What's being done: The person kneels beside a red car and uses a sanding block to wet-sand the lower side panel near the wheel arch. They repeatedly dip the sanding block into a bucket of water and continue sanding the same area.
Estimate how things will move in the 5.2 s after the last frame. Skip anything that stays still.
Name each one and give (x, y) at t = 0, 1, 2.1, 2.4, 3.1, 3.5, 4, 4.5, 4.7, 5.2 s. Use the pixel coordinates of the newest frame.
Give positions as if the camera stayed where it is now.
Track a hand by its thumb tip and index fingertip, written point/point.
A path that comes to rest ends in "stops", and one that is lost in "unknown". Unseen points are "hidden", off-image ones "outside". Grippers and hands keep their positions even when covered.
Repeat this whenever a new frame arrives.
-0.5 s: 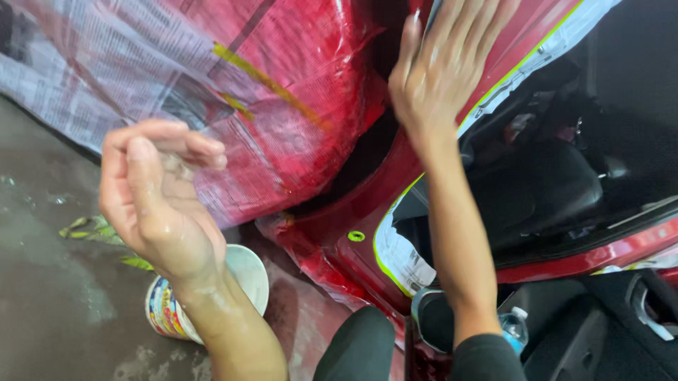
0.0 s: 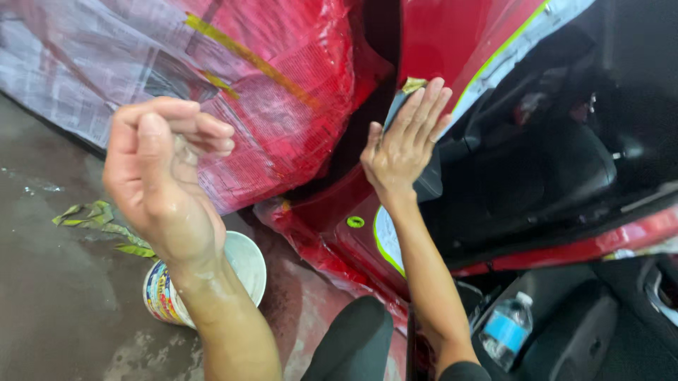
dark grey and yellow sanding block: (408, 104) (400, 113) (369, 146) (326, 201) (265, 235) (234, 241) (302, 200) (368, 160) (328, 210) (353, 186)
left hand: (138, 128)/(180, 128) (154, 135)/(193, 136) (227, 189)/(249, 191) (238, 188)/(258, 187) (271, 199)/(273, 188) (233, 246)/(245, 229) (193, 283)/(191, 281) (350, 184)/(356, 163) (343, 212)/(334, 186) (352, 216)/(339, 192)
right hand: (387, 83)/(444, 44) (379, 113)/(423, 82) (363, 150)/(396, 134) (313, 199)/(348, 190) (281, 244)/(270, 223) (250, 243)/(240, 231) (467, 184)/(455, 181) (418, 222)/(408, 221) (399, 242)/(389, 240) (381, 235)/(375, 238)

